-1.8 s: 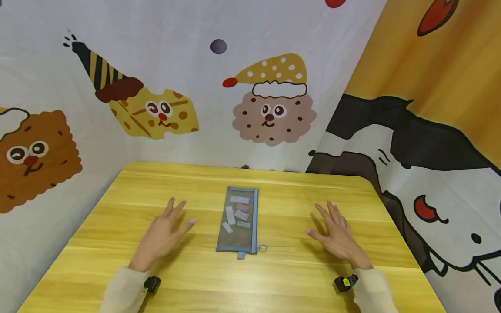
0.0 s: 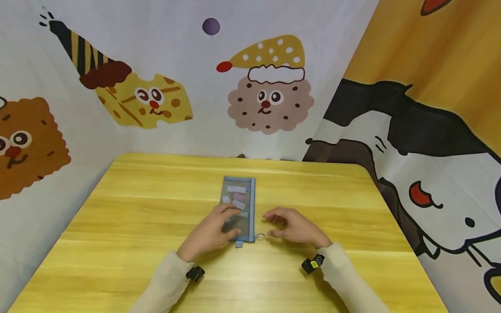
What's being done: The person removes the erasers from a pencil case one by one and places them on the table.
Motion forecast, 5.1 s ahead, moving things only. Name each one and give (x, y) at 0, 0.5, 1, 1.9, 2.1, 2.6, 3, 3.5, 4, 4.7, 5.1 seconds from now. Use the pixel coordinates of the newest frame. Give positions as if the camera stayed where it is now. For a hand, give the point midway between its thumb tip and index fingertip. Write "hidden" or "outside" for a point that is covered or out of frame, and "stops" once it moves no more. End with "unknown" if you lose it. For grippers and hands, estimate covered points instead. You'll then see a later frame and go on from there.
left hand: (242, 222) (250, 232) stops
right hand: (266, 227) (261, 239) (260, 237) (259, 234) (259, 232) (259, 227) (258, 225) (259, 221) (258, 228) (259, 224) (259, 223)

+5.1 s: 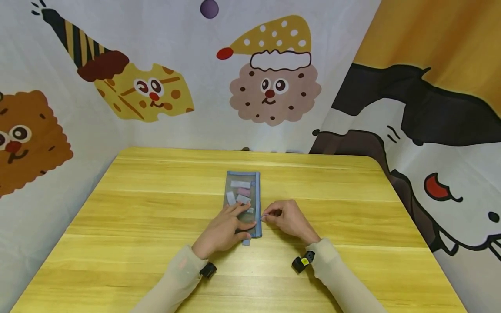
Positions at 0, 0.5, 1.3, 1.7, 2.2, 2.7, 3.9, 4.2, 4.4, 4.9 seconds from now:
right hand: (264, 218) (265, 218) (265, 213) (265, 210) (264, 203) (265, 197) (265, 185) (265, 181) (265, 179) (266, 175)

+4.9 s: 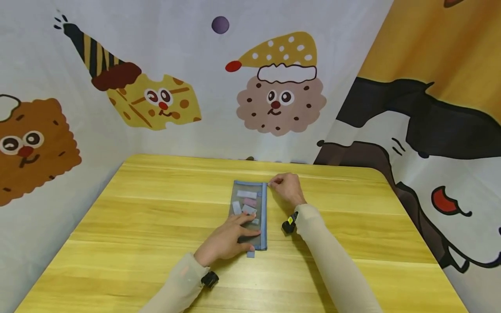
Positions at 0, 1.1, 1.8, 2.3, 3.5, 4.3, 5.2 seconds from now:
right hand: (271, 184) (270, 205) stops

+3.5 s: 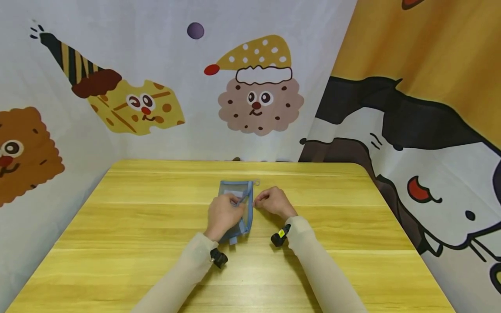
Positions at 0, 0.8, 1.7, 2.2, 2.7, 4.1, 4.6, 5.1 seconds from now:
left hand: (243, 205) (228, 199) (223, 197) (210, 195) (216, 188) (223, 190) (226, 193) (226, 193)
right hand: (255, 204) (255, 204) (254, 204) (254, 204) (254, 204) (246, 205) (241, 211) (241, 212)

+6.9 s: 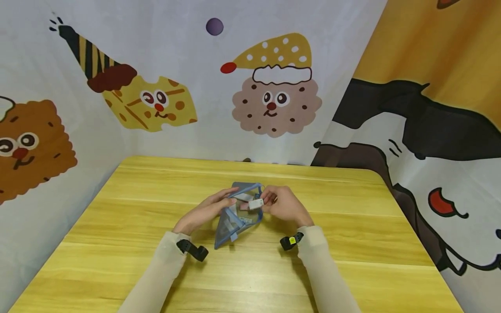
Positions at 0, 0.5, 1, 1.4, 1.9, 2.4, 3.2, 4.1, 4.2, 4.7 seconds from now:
white eraser: (256, 203) (268, 190) (283, 183) (293, 184) (305, 190) (307, 193) (305, 193) hidden hidden hidden
right hand: (262, 206) (276, 194) (290, 187) (299, 188) (311, 193) (314, 196) (312, 195) (297, 193) (294, 193) (279, 198)

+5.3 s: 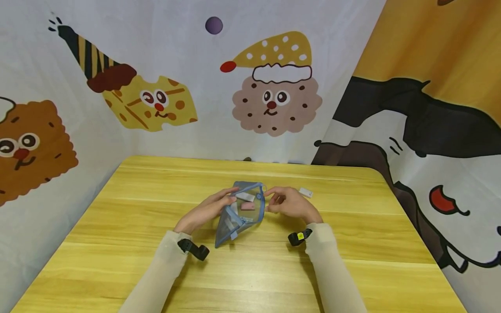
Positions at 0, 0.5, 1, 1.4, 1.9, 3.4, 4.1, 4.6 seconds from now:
pink eraser: (247, 206) (247, 206) (249, 206) (251, 208) (252, 207) (277, 193) (301, 192) (303, 196)
right hand: (266, 204) (259, 207) (255, 208) (257, 210) (254, 210) (282, 197) (306, 196) (308, 199)

